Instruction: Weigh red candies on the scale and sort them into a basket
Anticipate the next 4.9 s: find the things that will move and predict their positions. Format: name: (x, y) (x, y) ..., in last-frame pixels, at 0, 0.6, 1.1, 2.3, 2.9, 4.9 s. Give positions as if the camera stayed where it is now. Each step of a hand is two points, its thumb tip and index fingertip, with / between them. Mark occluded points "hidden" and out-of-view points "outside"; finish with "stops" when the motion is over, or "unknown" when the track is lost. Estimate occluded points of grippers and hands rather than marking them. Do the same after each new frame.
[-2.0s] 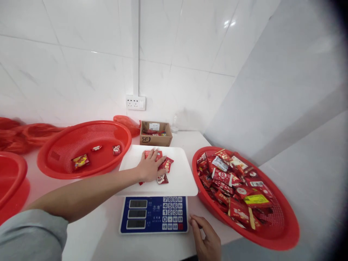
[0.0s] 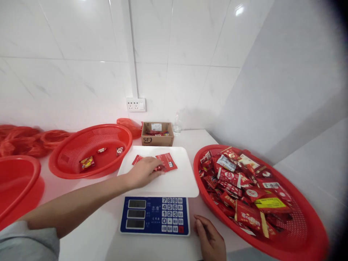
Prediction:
red candy with yellow lettering: (158, 167) (144, 164) (147, 162) (167, 163) (168, 165) hidden
left hand: (162, 171)/(162, 170) (138, 169)/(148, 162) (146, 168)/(148, 164) (170, 164)/(171, 158) (170, 170)/(172, 159) unknown

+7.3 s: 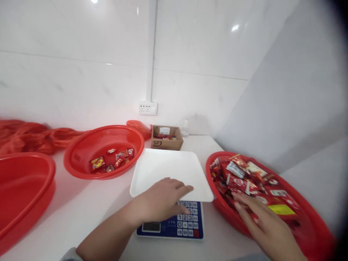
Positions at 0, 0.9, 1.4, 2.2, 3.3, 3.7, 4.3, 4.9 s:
large red packet with white stripe: hidden hidden hidden (229, 170) (187, 171) (180, 169) (189, 169) (179, 176)
small dark red candy: hidden hidden hidden hidden (167, 164) (172, 173) (164, 161) (166, 172)
left hand: (189, 213)/(194, 189) (175, 189)/(181, 174) (176, 191)/(182, 175) (176, 191)/(182, 176) (172, 164)/(169, 165) (181, 178)/(173, 170) (164, 158)/(161, 147) (178, 173)/(180, 177)
right hand: (234, 205)/(229, 196) (212, 185)/(212, 178) (212, 183)/(213, 179) (229, 173)/(227, 172) (191, 170)/(195, 164) (185, 172)/(180, 169) (193, 172)/(190, 171) (182, 173)/(179, 178)

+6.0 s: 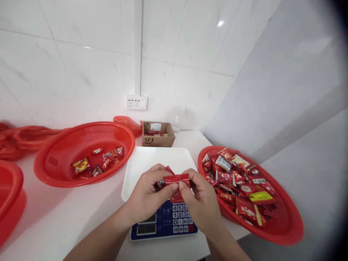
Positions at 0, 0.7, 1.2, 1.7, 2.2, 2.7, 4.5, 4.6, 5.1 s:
large red packet with white stripe: (177, 185) (174, 182) (190, 172) (185, 176) (185, 177) (175, 173) (167, 181) stops
small dark red candy: (164, 179) (158, 174) (167, 175) (174, 183) (176, 187) (162, 165) (153, 168) stops
red candy with black characters on white: hidden hidden hidden hidden hidden hidden hidden (208, 174) (200, 163)
left hand: (176, 184)/(181, 186) (173, 174)/(173, 181) (174, 183)/(167, 165) (181, 191)/(178, 174) (183, 195)/(181, 177) (163, 168)/(162, 161) (171, 186)/(175, 177) (170, 185)/(174, 177) (174, 183)/(177, 173)
right hand: (179, 181)/(179, 188) (174, 184)/(172, 192) (195, 173)/(200, 156) (186, 179)/(186, 191) (185, 181)/(186, 196) (177, 177)/(172, 169) unknown

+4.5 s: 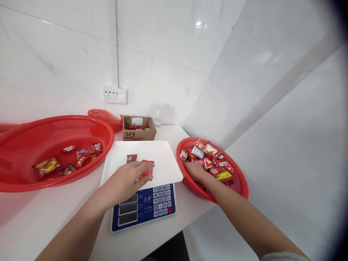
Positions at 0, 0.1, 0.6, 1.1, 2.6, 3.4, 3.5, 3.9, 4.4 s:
red candy with black characters on white: hidden (185, 163) (177, 153) (143, 156) (132, 150) (138, 158) (139, 159) (145, 166) (145, 166)
red polka-dot candy: hidden hidden (193, 151) (164, 148) (164, 150) (160, 166) stops
small red wrapped candy: hidden hidden hidden (156, 148) (143, 150) (147, 155) (149, 155) (157, 156) (146, 152)
left hand: (150, 174)/(154, 167) (149, 174)/(154, 167) (153, 172)/(156, 163) (148, 156)/(148, 158) (142, 145)/(136, 151) (153, 155)/(148, 156) (153, 155)/(149, 155) (139, 163)/(149, 149) (141, 165)/(146, 166)

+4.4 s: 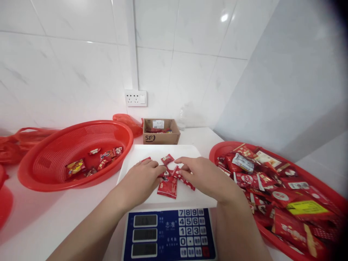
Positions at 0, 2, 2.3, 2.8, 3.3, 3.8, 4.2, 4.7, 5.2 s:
red candy with black characters on white: (164, 176) (100, 227) (100, 227) (100, 227) (100, 227) (156, 187) hidden hidden hidden
red polka-dot candy: (184, 178) (180, 170) (180, 170) (180, 170) (180, 170) (180, 170) (182, 173) (182, 174) (173, 178)
red and cream candy: hidden hidden hidden (173, 161) (161, 164) (161, 164) hidden hidden hidden
left hand: (160, 175)/(166, 175) (150, 200)/(158, 181) (144, 193)/(153, 179) (141, 182)/(148, 177) (145, 162)/(150, 156) (162, 179)/(159, 157) (189, 187)/(182, 164) (180, 178)/(177, 160) (175, 191)/(178, 180)
right hand: (182, 168)/(172, 163) (219, 174)/(220, 170) (218, 167)/(219, 162) (178, 167)/(175, 160) (223, 231)/(219, 223) (214, 232)/(209, 223) (218, 233)/(208, 226) (217, 236)/(208, 228) (217, 237)/(209, 229)

